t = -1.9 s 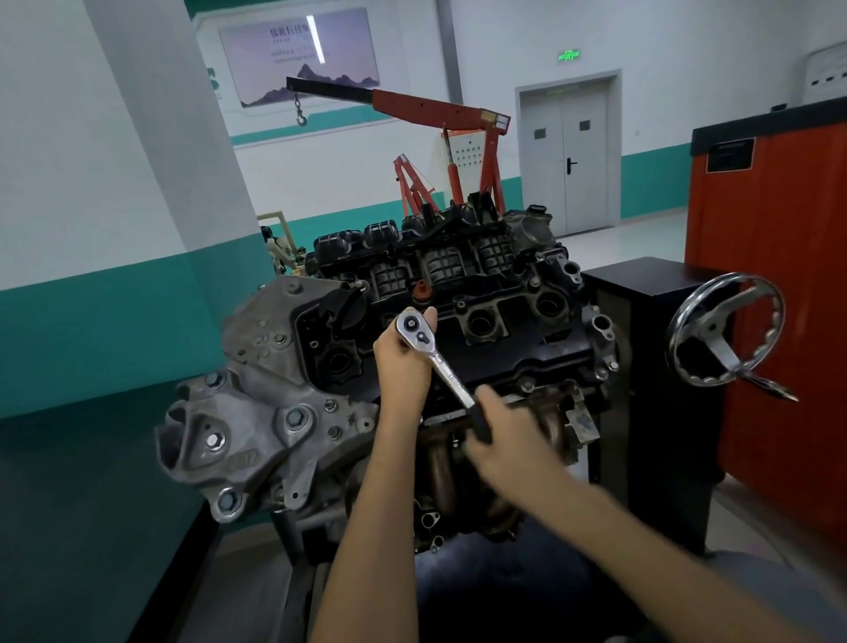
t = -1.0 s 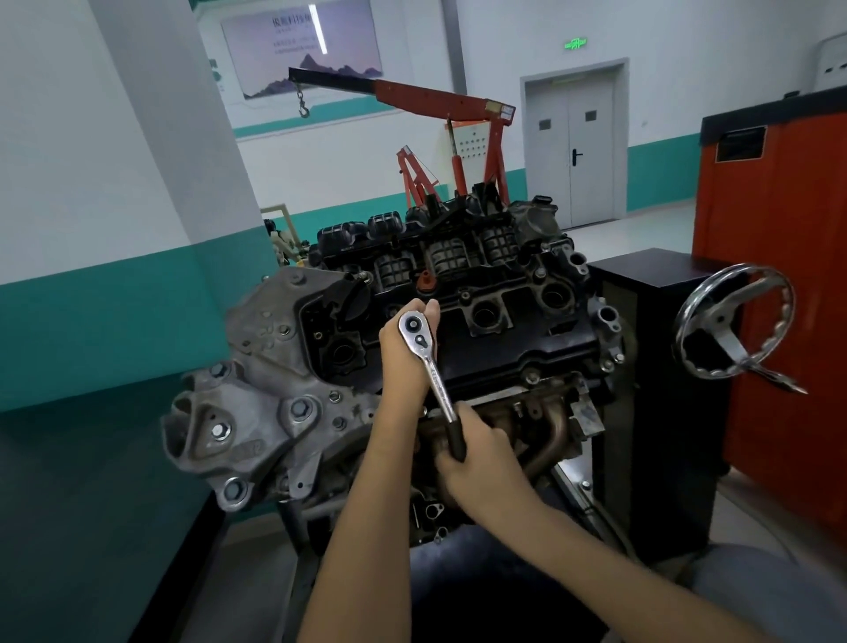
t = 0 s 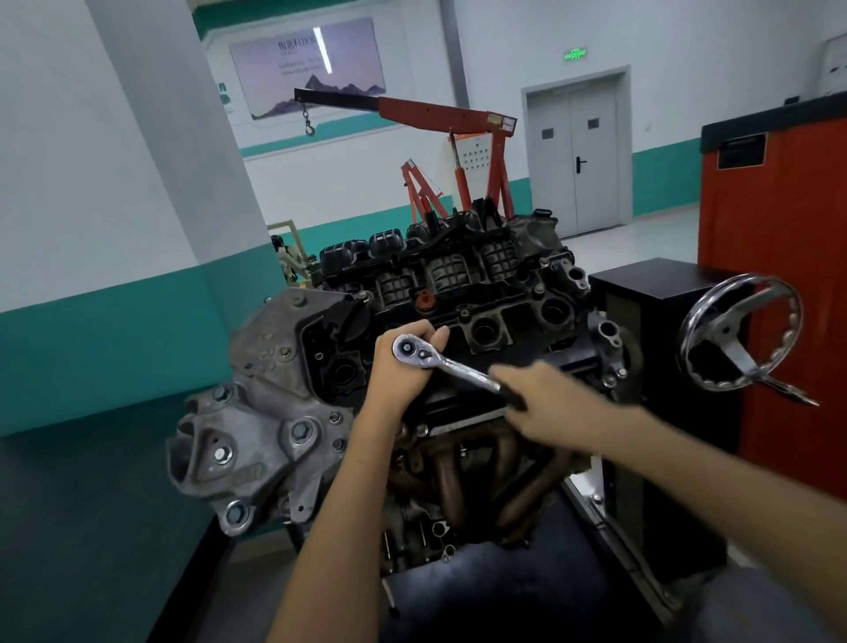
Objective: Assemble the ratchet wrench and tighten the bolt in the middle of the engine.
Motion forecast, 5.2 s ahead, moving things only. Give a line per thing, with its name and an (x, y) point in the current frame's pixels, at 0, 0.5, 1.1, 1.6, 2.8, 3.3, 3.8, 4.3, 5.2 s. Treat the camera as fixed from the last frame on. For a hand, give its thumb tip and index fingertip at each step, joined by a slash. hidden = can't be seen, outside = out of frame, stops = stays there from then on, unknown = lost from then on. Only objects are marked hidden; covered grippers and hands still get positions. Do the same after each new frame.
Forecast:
chrome ratchet wrench with black grip and extension bar: (463, 373) (431, 404) (463, 380) (468, 352) (442, 403) (472, 344) (454, 388) (450, 396) (428, 405)
left hand: (444, 331)/(421, 358) (432, 315)/(419, 346) (434, 327)/(420, 348) (444, 334)/(419, 357) (439, 323)/(421, 349) (443, 331)/(420, 352) (439, 328)/(416, 359) (428, 318)/(417, 352) (426, 318)/(417, 350)
right hand: (504, 404)/(492, 388) (432, 476)/(423, 462) (495, 425)/(488, 407) (517, 369)/(494, 354) (446, 469)/(445, 457) (519, 350)/(500, 334) (486, 444)/(475, 435) (471, 457)/(472, 447) (427, 477)/(421, 463)

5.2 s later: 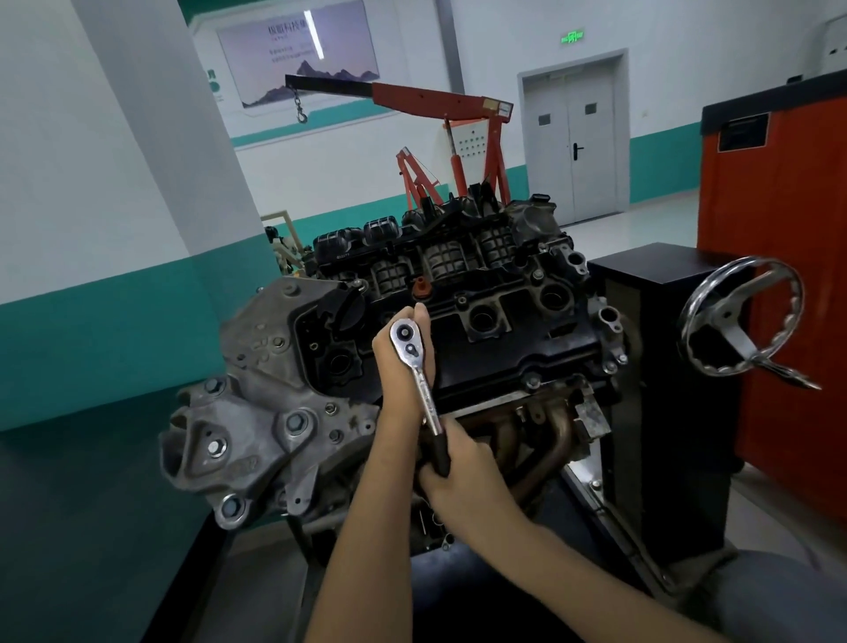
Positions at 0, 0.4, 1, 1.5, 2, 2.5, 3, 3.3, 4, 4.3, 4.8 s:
chrome ratchet wrench with black grip and extension bar: (425, 394) (471, 324) (465, 359) (438, 390) (461, 348) (450, 378) (445, 391) (446, 383) (426, 396) (470, 331) (437, 391)
left hand: (422, 305)/(414, 338) (436, 317)/(419, 343) (439, 322)/(410, 342) (432, 317)/(418, 334) (434, 312)/(413, 342) (439, 314)/(414, 342) (431, 302)/(419, 335) (436, 317)/(411, 344) (428, 308)/(417, 340) (438, 319)/(414, 343) (426, 310)/(410, 339)
right hand: (425, 467)/(419, 453) (521, 322)/(504, 312) (507, 396)/(495, 387) (441, 461)/(436, 448) (510, 367)/(500, 352) (479, 435)/(468, 416) (448, 462)/(448, 438) (472, 446)/(460, 411) (431, 464)/(424, 437) (520, 337)/(504, 324) (438, 451)/(445, 453)

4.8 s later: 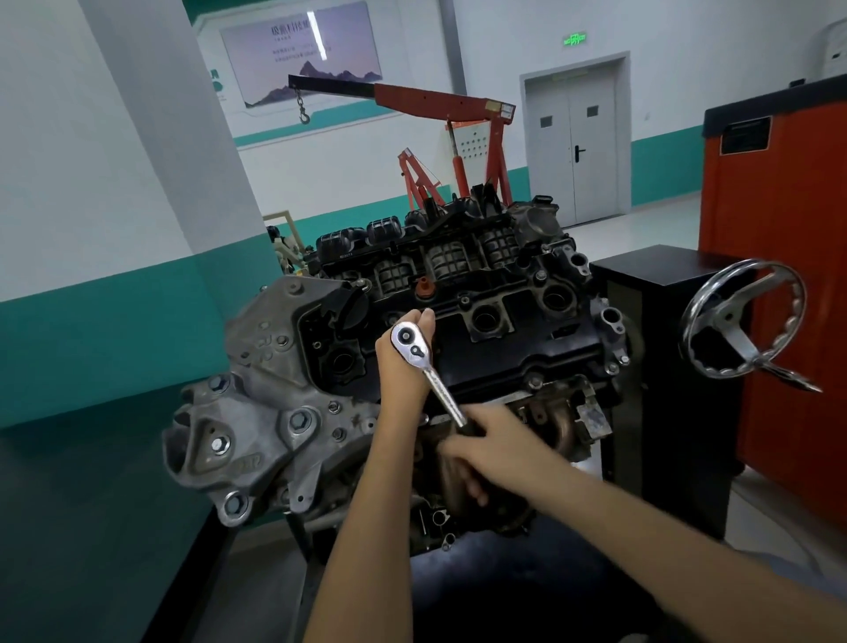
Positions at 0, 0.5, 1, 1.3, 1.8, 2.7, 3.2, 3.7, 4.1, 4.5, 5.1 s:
chrome ratchet wrench with black grip and extension bar: (441, 390) (451, 385) (469, 336) (430, 393) (464, 344) (453, 379) (475, 341) (431, 394) (463, 351) (432, 398) (441, 399)
left hand: (430, 309)/(414, 338) (435, 315)/(419, 342) (440, 310)/(417, 349) (428, 306)/(412, 341) (433, 313)/(415, 345) (429, 309)/(416, 345) (445, 317)/(420, 345) (433, 310)/(415, 342) (434, 316)/(413, 347) (431, 314)/(411, 344) (436, 311)/(422, 344)
right hand: (441, 449)/(449, 452) (454, 438)/(470, 445) (496, 343)/(512, 349) (429, 454)/(430, 455) (499, 361)/(510, 363) (471, 419)/(484, 422) (512, 354)/(505, 352) (433, 455)/(427, 447) (504, 365)/(496, 352) (444, 453)/(434, 445) (441, 463)/(431, 451)

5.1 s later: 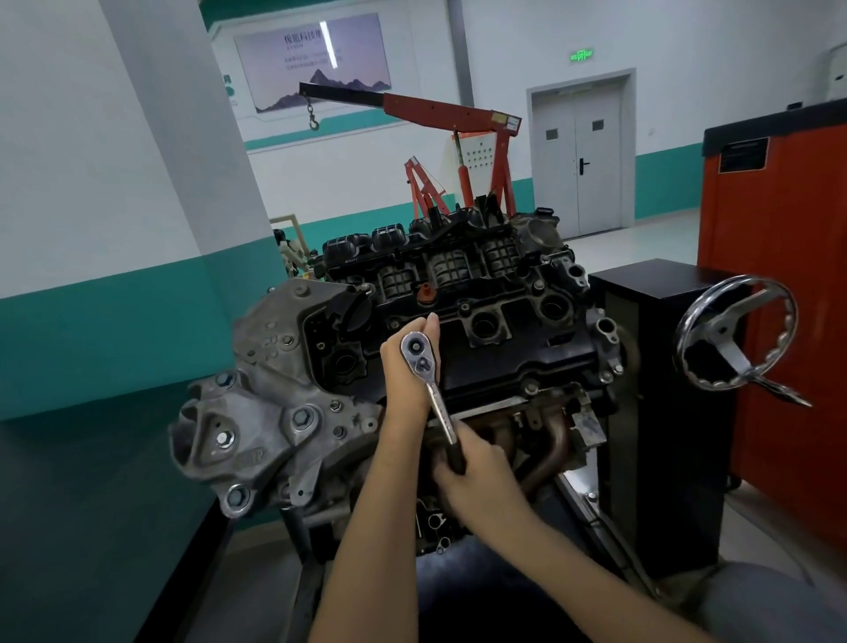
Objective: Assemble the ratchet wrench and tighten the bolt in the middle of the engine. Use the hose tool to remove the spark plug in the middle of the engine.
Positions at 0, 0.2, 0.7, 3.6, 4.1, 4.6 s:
chrome ratchet wrench with black grip and extension bar: (438, 402) (457, 385) (439, 396) outside outside hidden
flexible metal hose pickup tool: hidden hidden hidden outside outside (154, 220)
left hand: (436, 316)/(421, 347) (440, 325)/(417, 353) (433, 314)/(423, 342) outside outside outside
right hand: (437, 463)/(427, 451) (483, 430)/(475, 428) (442, 457)/(438, 452) unknown

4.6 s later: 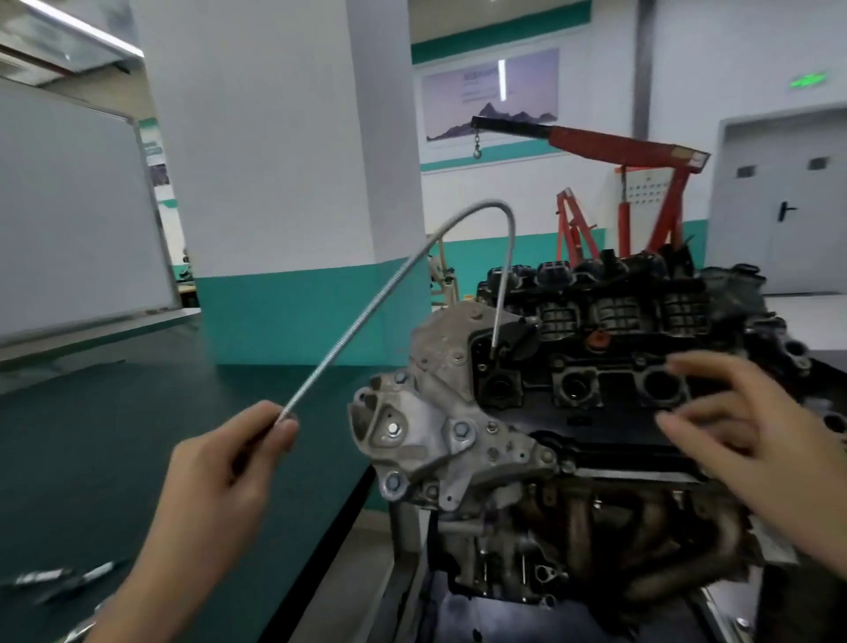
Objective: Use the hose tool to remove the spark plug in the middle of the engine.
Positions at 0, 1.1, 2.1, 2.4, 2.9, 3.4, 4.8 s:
flexible metal hose pickup tool: (423, 249) (601, 352) (813, 393) outside (746, 429) (637, 457) (607, 437)
chrome spark plug socket: hidden hidden (603, 370) (594, 345) (540, 406) hidden hidden
left hand: (297, 427)/(289, 455) (601, 435)/(604, 489) (608, 372)/(593, 367) (601, 343)/(597, 349) (556, 391)/(552, 415) (553, 390)/(549, 422) (546, 395)/(557, 412)
right hand: (650, 415)/(657, 350) (588, 334)/(599, 347) (678, 319)/(666, 327) (749, 288)/(738, 293) (646, 341)/(638, 356) (589, 371)/(589, 384) (593, 345)/(591, 357)

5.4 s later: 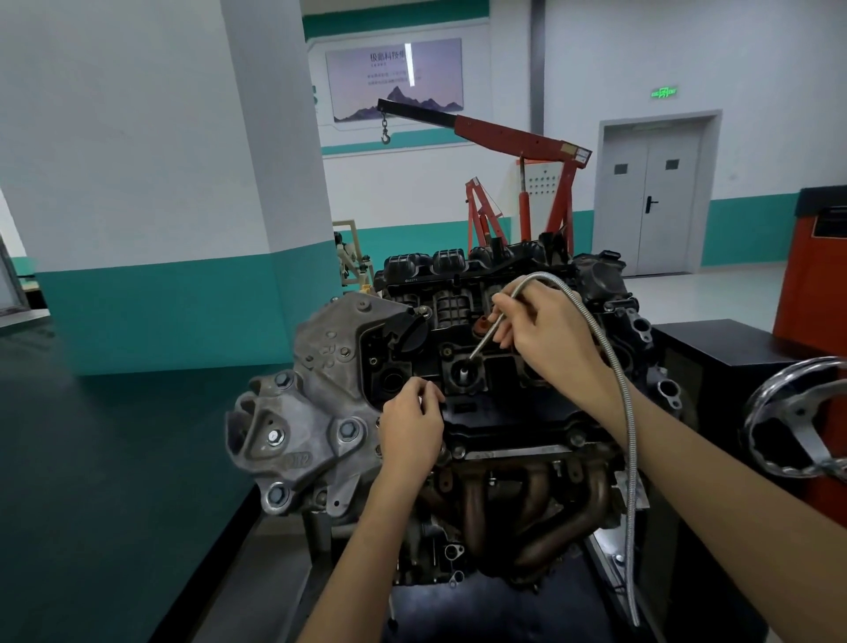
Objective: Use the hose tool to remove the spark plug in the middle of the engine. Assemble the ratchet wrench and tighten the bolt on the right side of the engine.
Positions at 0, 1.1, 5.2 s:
flexible metal hose pickup tool: (617, 365) (522, 52) (108, 502)
spark plug with white insulator: (464, 374) (323, 343) hidden
left hand: (425, 388)/(439, 400) (349, 362)/(321, 396) unknown
right hand: (499, 294)/(494, 307) (421, 115)/(410, 151) unknown

